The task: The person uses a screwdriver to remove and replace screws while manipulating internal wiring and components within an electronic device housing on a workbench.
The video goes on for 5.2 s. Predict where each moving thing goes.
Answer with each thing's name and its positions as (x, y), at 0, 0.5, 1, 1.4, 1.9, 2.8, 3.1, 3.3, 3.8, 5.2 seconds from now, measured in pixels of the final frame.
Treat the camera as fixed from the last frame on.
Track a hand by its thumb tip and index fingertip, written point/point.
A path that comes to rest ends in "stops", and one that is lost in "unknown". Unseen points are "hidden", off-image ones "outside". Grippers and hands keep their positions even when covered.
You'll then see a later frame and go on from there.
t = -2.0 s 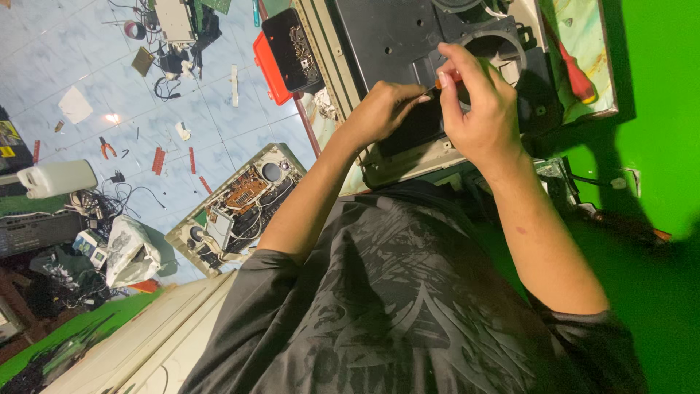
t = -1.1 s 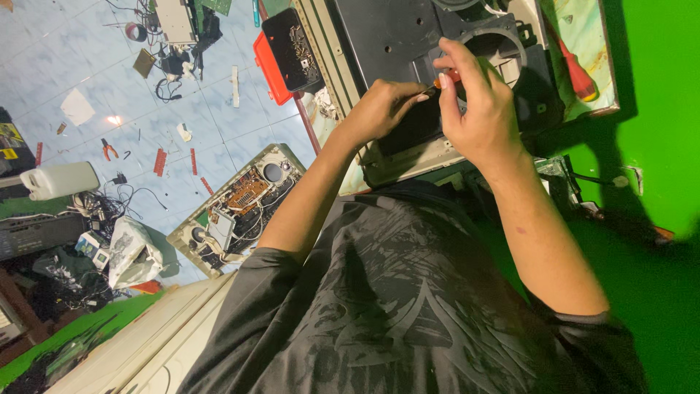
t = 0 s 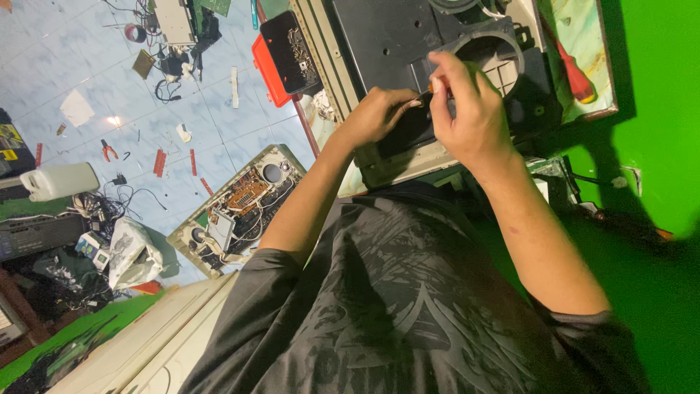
orange-handled screwdriver: (432, 88) (445, 89) (442, 102) (462, 87) (454, 96) (417, 168) (404, 185) (409, 184) (431, 165) (441, 166)
left hand: (415, 106)/(421, 100) (409, 111)/(420, 101) (412, 111)/(419, 102) (418, 98)/(423, 91) (394, 103)/(391, 89) (390, 111)/(390, 89) (390, 111)/(391, 93) (388, 112)/(389, 92) (390, 111)/(392, 88) (393, 108)/(394, 98)
right hand: (436, 84)/(435, 54) (434, 87)/(432, 59) (439, 104)/(439, 74) (481, 74)/(476, 67) (464, 85)/(464, 82) (407, 152)/(404, 139) (394, 170)/(395, 151) (400, 168)/(402, 153) (417, 147)/(418, 140) (426, 144)/(423, 140)

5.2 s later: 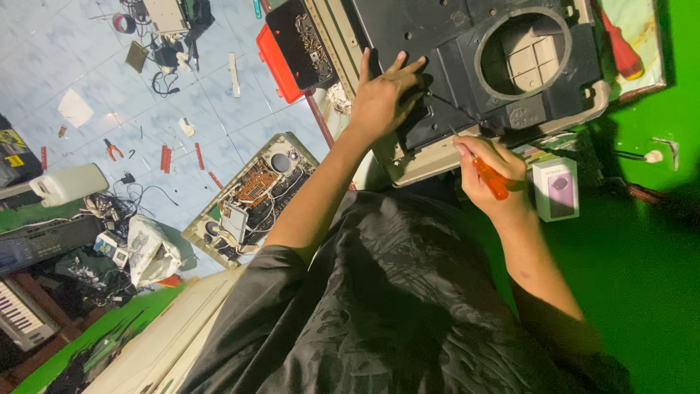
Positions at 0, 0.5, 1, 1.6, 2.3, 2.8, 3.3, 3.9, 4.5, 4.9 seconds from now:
orange-handled screwdriver: (481, 167) (483, 134) (445, 171) (447, 191) (464, 187) (499, 172) (491, 168) (481, 124) (489, 16) (476, 63)
left hand: (417, 98)/(417, 86) (417, 95)/(416, 86) (417, 96)/(415, 86) (414, 89)/(420, 88) (420, 104)/(418, 102) (415, 87)/(417, 76) (408, 97)/(410, 74) (416, 105)/(420, 79) stops
right hand: (463, 143)/(460, 139) (463, 118)/(461, 117) (438, 154)/(434, 139) (438, 167)/(436, 156) (451, 160)/(448, 152) (487, 152)/(472, 147) (477, 144)/(472, 140) (461, 110)/(459, 106) (461, 43)/(458, 55) (455, 70)/(448, 74)

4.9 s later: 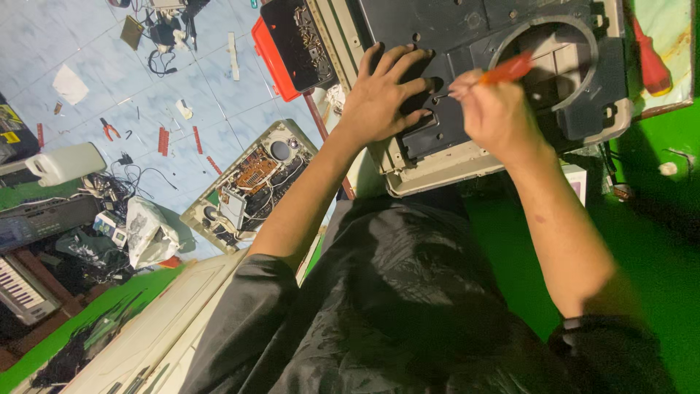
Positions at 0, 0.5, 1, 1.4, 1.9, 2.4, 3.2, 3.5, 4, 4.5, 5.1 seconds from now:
orange-handled screwdriver: (489, 78) (488, 98) (452, 169) (482, 196) (500, 190) (490, 182) (465, 182) (474, 172) (493, 145) (503, 184) (468, 168)
left hand: (424, 117)/(428, 87) (423, 116)/(429, 87) (419, 109)/(426, 85) (422, 107)/(429, 82) (431, 109)/(430, 77) (433, 113)/(433, 84) (418, 104)/(423, 91) (429, 104)/(429, 94) (427, 97)/(419, 74) (426, 81)/(425, 61) (420, 87)/(422, 67)
right hand: (464, 84)/(457, 87) (463, 100)/(461, 101) (443, 141)/(442, 132) (458, 151)/(451, 142) (470, 150)/(462, 139) (462, 138)/(457, 128) (449, 139)/(443, 129) (454, 131)/(445, 124) (462, 115)/(453, 110) (475, 132)/(467, 123) (452, 125)/(448, 116)

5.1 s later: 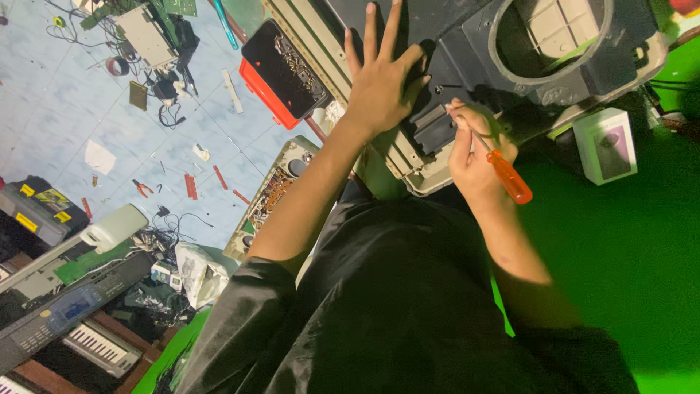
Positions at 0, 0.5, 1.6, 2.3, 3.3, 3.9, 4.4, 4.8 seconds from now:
orange-handled screwdriver: (493, 158) (519, 110) (435, 16) (564, 14) (585, 120) (567, 193) (466, 254) (432, 263)
left hand: (421, 81)/(418, 61) (422, 79)/(416, 64) (420, 101)/(412, 75) (416, 124)/(430, 109) (430, 142)/(426, 128) (332, 151)/(328, 140) (329, 170)/(329, 141) (335, 196)/(346, 183)
right hand: (465, 116)/(458, 109) (473, 95)/(461, 90) (425, 28)/(435, 42) (499, 51)/(489, 64) (511, 116)/(496, 115) (476, 171)/(462, 160) (413, 210)/(408, 195) (408, 246)/(405, 223)

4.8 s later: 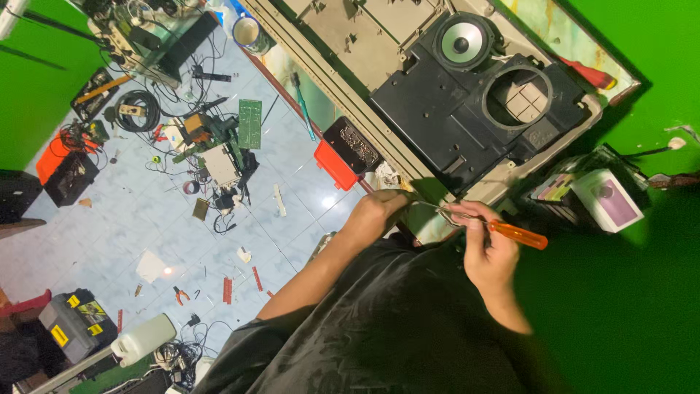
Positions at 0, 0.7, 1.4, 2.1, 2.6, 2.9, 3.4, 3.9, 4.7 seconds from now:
orange-handled screwdriver: (492, 225) (426, 226) (338, 173) (348, 101) (385, 62) (391, 69) (392, 72) stops
left hand: (401, 212)/(409, 199) (374, 194)/(374, 184) (336, 126)/(340, 120) (352, 77)/(362, 71) (384, 72)/(396, 76) (388, 65)/(400, 68) stops
right hand: (470, 215)/(465, 199) (416, 225)/(429, 207) (328, 171)/(338, 160) (343, 101)/(354, 86) (377, 73)/(388, 67) (385, 77)/(395, 75) (387, 78)/(397, 77) (387, 80)/(395, 80) (385, 82)/(392, 83)

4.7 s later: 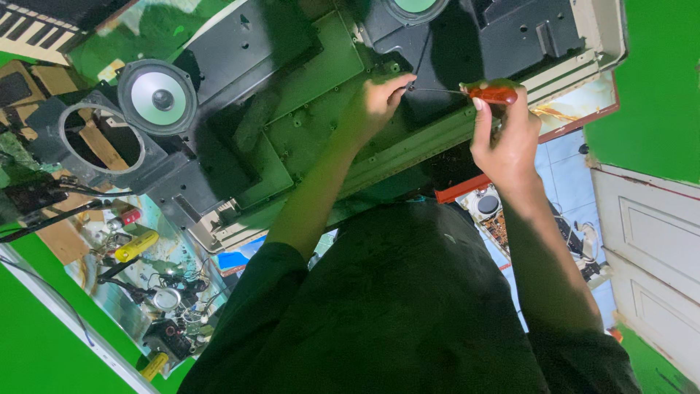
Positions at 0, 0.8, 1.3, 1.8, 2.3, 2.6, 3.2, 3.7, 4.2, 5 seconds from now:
orange-handled screwdriver: (476, 93) (476, 96) (476, 94) (477, 96) (478, 91) (465, 89) (456, 83) (453, 90) (471, 81) (470, 77)
left hand: (404, 92)/(414, 76) (405, 93)/(416, 76) (404, 95)/(416, 77) (408, 98)/(416, 80) (410, 98)/(415, 84) (427, 94)/(436, 83) (437, 93)/(441, 80) (449, 95)/(454, 87) (442, 92)/(447, 88) (444, 91)/(443, 90)
right hand: (481, 101)/(490, 93) (481, 103)/(491, 93) (480, 102)/(491, 93) (482, 104)/(492, 91) (483, 101)/(490, 86) (457, 105)/(469, 79) (463, 70)/(471, 58) (464, 81)/(459, 66) (472, 85)/(475, 49) (464, 74)/(481, 58)

